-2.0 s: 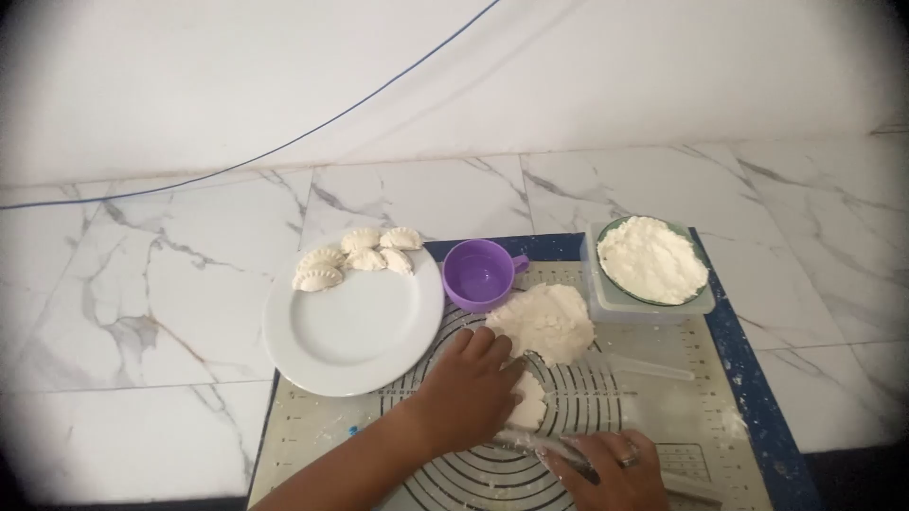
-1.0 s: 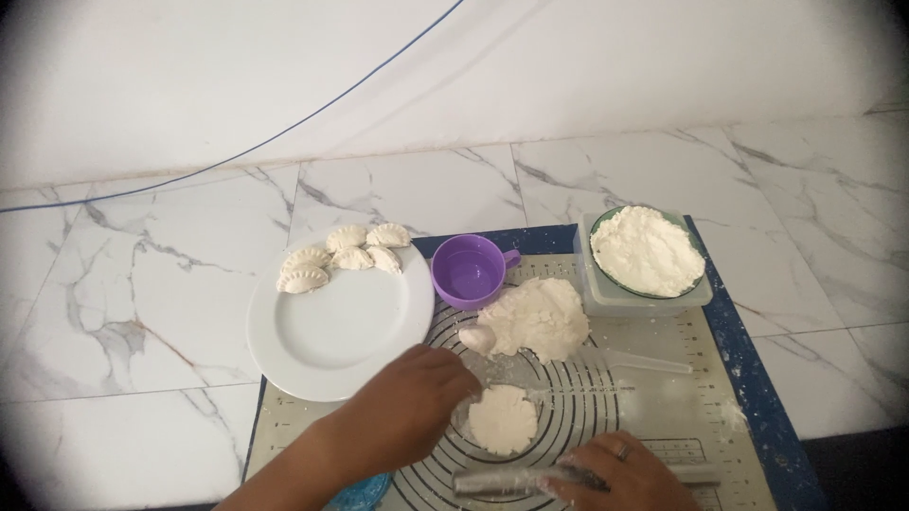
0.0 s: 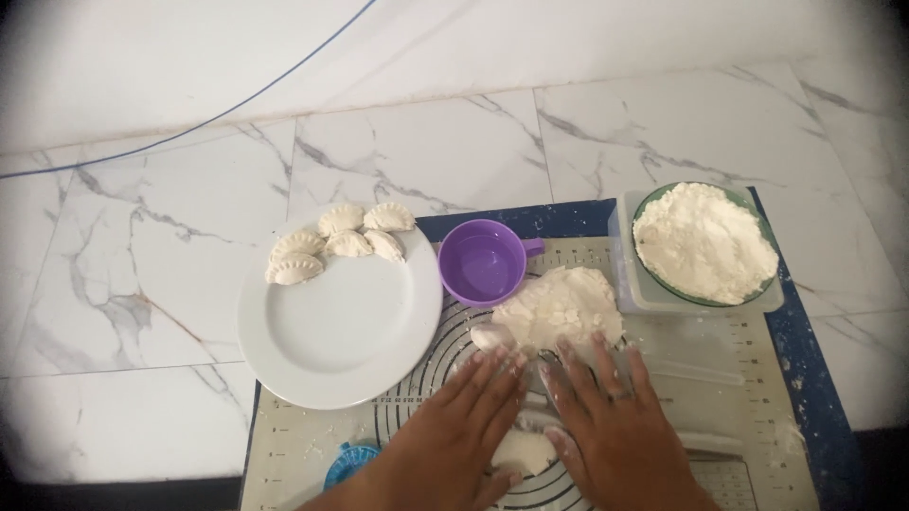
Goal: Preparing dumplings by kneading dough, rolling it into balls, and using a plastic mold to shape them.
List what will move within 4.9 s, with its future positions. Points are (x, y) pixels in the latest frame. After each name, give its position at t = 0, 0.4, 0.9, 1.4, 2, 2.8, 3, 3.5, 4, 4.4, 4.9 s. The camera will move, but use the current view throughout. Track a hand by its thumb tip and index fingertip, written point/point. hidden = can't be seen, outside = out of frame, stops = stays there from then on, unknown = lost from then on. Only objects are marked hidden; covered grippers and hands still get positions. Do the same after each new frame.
metal rolling pin: (596, 429) (609, 476) (620, 510) outside (596, 429) (603, 475) (598, 495) (606, 502) (596, 506) outside (603, 496)
dough wrapper for a dumpling: (523, 447) (523, 447) (534, 454) (553, 466) (524, 447) (524, 447) (524, 447) (529, 440) (529, 445) (536, 457) (515, 451)
left hand: (524, 470)/(522, 388) outside/(521, 471) (518, 446)/(508, 420) (526, 489)/(535, 471) (546, 468)/(549, 370) outside/(525, 458) outside/(517, 505) (508, 438)/(497, 406) (519, 444)/(512, 413) (525, 467)/(522, 439) (483, 479)/(484, 435)
right hand: (546, 433)/(547, 367) (550, 506)/(552, 449) (589, 509)/(572, 495) outside/(584, 506) (584, 441)/(556, 400) (542, 503)/(556, 431) outside/(556, 460) (576, 505)/(561, 490) outside/(560, 500) outside/(564, 510) (604, 507)/(570, 473)

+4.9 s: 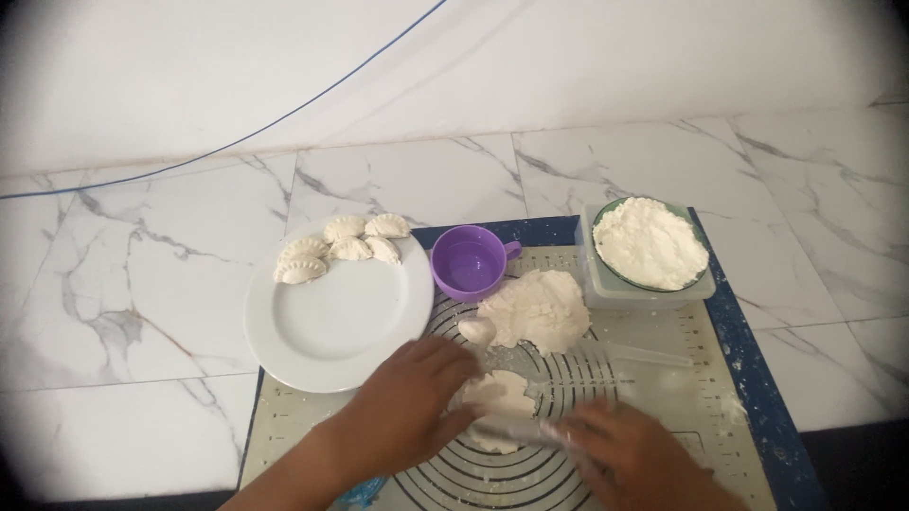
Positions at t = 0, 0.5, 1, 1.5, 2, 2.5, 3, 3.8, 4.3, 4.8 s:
metal rolling pin: (575, 444) (558, 379) (565, 422) (565, 459) (551, 487) (559, 478) (563, 477) (565, 471) (553, 487) (558, 487)
left hand: (477, 411)/(478, 377) (504, 397)/(509, 324) (490, 467)/(495, 386) (476, 463)/(477, 420) (488, 404)/(479, 385) (489, 383)/(472, 396) (483, 376)/(484, 371) (470, 360)/(485, 319) (478, 402)/(476, 382) (496, 413)/(484, 398)
right hand: (576, 454)/(547, 426) (542, 383)/(537, 344) (521, 455)/(532, 386) (535, 493)/(526, 455) (541, 488)/(532, 472) (553, 493)/(540, 473) (555, 495)/(543, 474) (557, 486)/(543, 470) (546, 503)/(534, 489) (551, 501)/(538, 489)

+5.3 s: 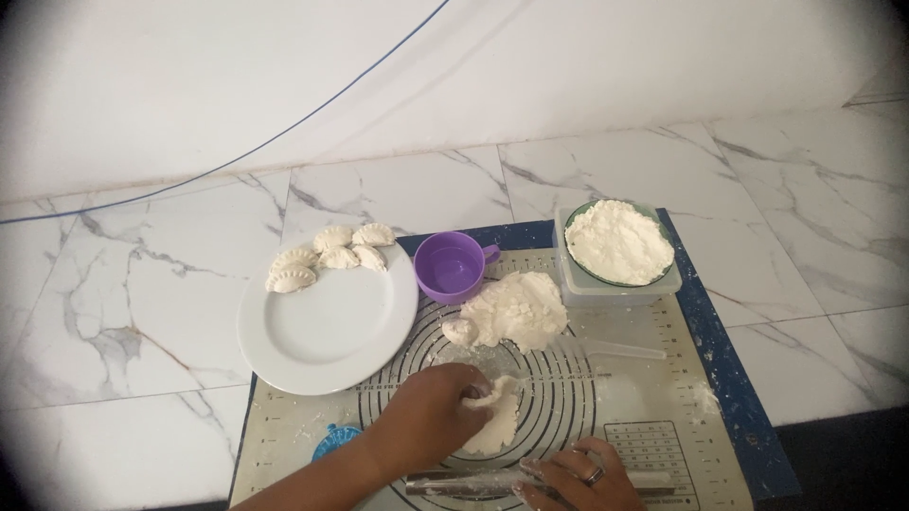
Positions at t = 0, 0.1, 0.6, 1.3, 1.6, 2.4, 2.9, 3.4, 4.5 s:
metal rolling pin: (540, 483) (539, 483) (536, 485) (537, 486) (540, 494) (514, 347) (526, 426) (514, 470) (541, 338)
blue plastic dumpling mold: (335, 441) (335, 441) (335, 441) (335, 441) (335, 441) (335, 441) (335, 441) (337, 465) (431, 309)
left hand: (481, 415)/(483, 396) (485, 419)/(487, 398) (483, 426)/(475, 404) (491, 426)/(499, 370) (461, 449)/(489, 424) (476, 404)/(488, 343) (457, 481)/(483, 428) (359, 448)/(338, 415) (430, 327)/(436, 293)
right hand: (534, 494)/(523, 488) (536, 494)/(523, 484) (535, 495)/(526, 487) (536, 498)/(526, 488) (540, 508)/(527, 492) (516, 391)/(519, 339) (507, 485)/(521, 417) (549, 472)/(531, 437) (496, 414)/(503, 376)

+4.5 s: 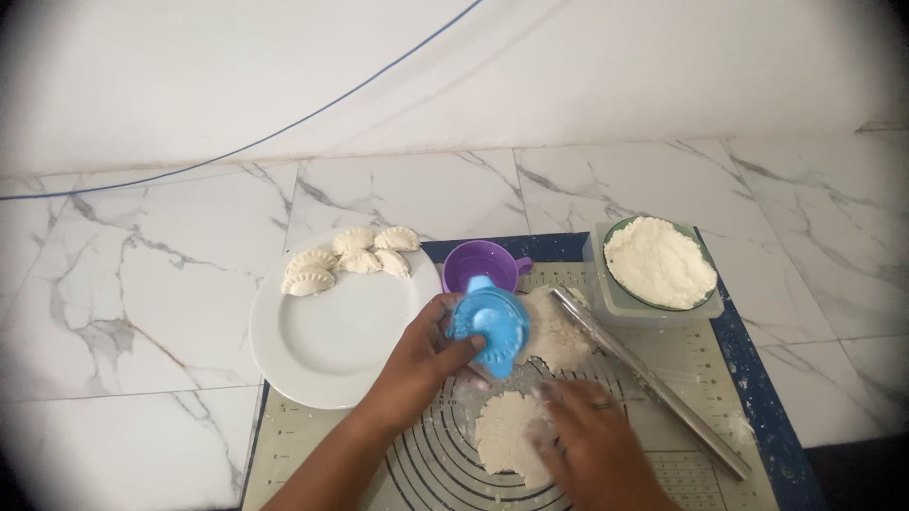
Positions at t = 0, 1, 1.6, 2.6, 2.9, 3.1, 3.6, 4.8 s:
dough wrapper for a dumpling: (513, 437) (512, 443) (508, 444) (522, 454) (519, 463) (545, 454) (556, 357) (512, 352)
blue plastic dumpling mold: (489, 326) (460, 320) (454, 320) (458, 319) (454, 316) (453, 311) (488, 326) (511, 355)
left hand: (477, 342)/(479, 305) (467, 341)/(469, 307) (467, 341)/(469, 304) (471, 340)/(473, 307) (467, 339)/(469, 303) (466, 334)/(467, 300) (466, 333)/(480, 309) (479, 358)/(508, 335)
right hand: (533, 434)/(538, 392) (499, 448)/(501, 406) (505, 467)/(482, 406) (551, 468)/(512, 438) (549, 487)/(524, 454) (566, 482)/(555, 438) (583, 356)/(587, 332) (528, 346)/(535, 314)

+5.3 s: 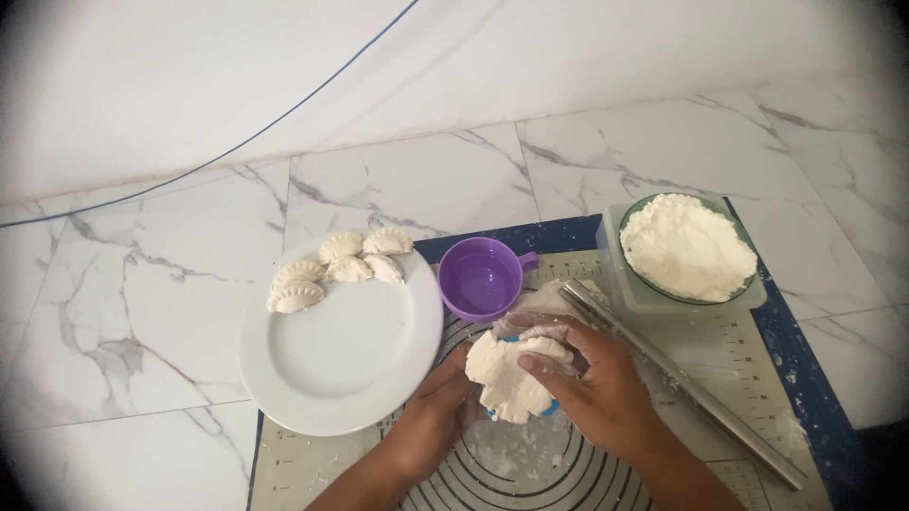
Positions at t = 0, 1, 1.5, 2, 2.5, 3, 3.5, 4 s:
dough wrapper for a dumpling: (511, 375) (507, 379) (512, 388) (509, 364) (508, 365) (493, 393) (479, 384) (446, 347)
blue plastic dumpling mold: (516, 392) (488, 366) (496, 385) (493, 376) (492, 379) (489, 398) (493, 382) (444, 349)
scrap of excess dough: hidden hidden hidden hidden hidden (533, 374) (535, 359) (504, 376)
left hand: (473, 381)/(504, 350) (486, 393)/(497, 347) (493, 406)/(499, 337) (486, 388)/(484, 331) (498, 406)/(491, 360) (500, 427)/(490, 381) (499, 410)/(482, 362) (435, 367)/(444, 323)
right hand: (526, 367)/(512, 330) (512, 378)/(519, 305) (514, 389)/(518, 311) (493, 423)/(497, 337) (510, 422)/(506, 347) (522, 434)/(514, 367) (536, 391)/(521, 348) (515, 402)/(506, 356)

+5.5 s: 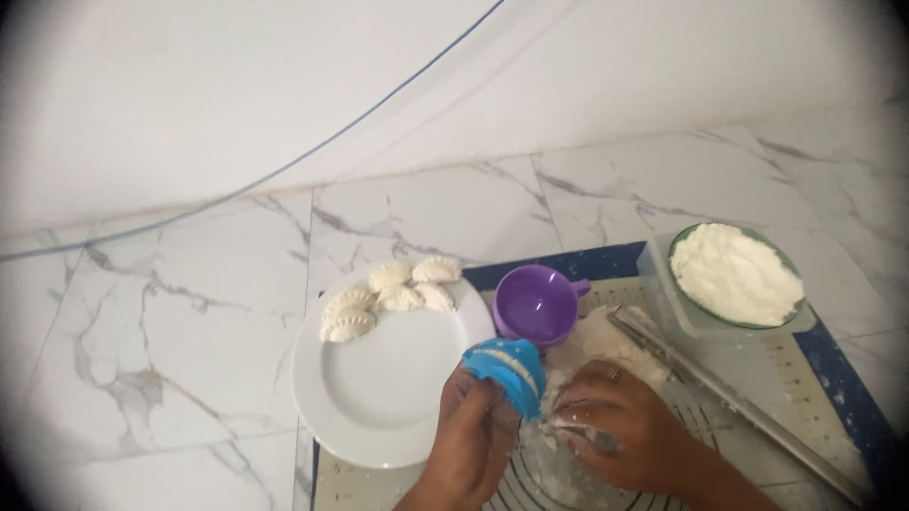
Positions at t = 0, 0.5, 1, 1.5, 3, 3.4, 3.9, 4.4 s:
dough wrapper for a dumpling: (510, 368) (537, 389) (576, 391) hidden (598, 414) (443, 349) (385, 326) (387, 341)
blue plastic dumpling mold: (506, 373) (534, 392) (569, 396) (572, 387) (337, 317) (242, 332) (234, 334) (273, 326)
left hand: (500, 385)/(512, 354) (521, 403)/(536, 374) (529, 403)/(525, 377) (572, 432)/(554, 411) (318, 349)/(324, 341) (221, 353)/(227, 351) (217, 353)/(223, 352) (258, 358)/(259, 350)
right hand: (568, 441)/(556, 421) (604, 404)/(591, 356) (589, 419)/(582, 359) (591, 411)/(584, 362) (601, 438)/(585, 382) (460, 359)/(439, 325) (420, 333)/(400, 306) (566, 482)/(535, 428)

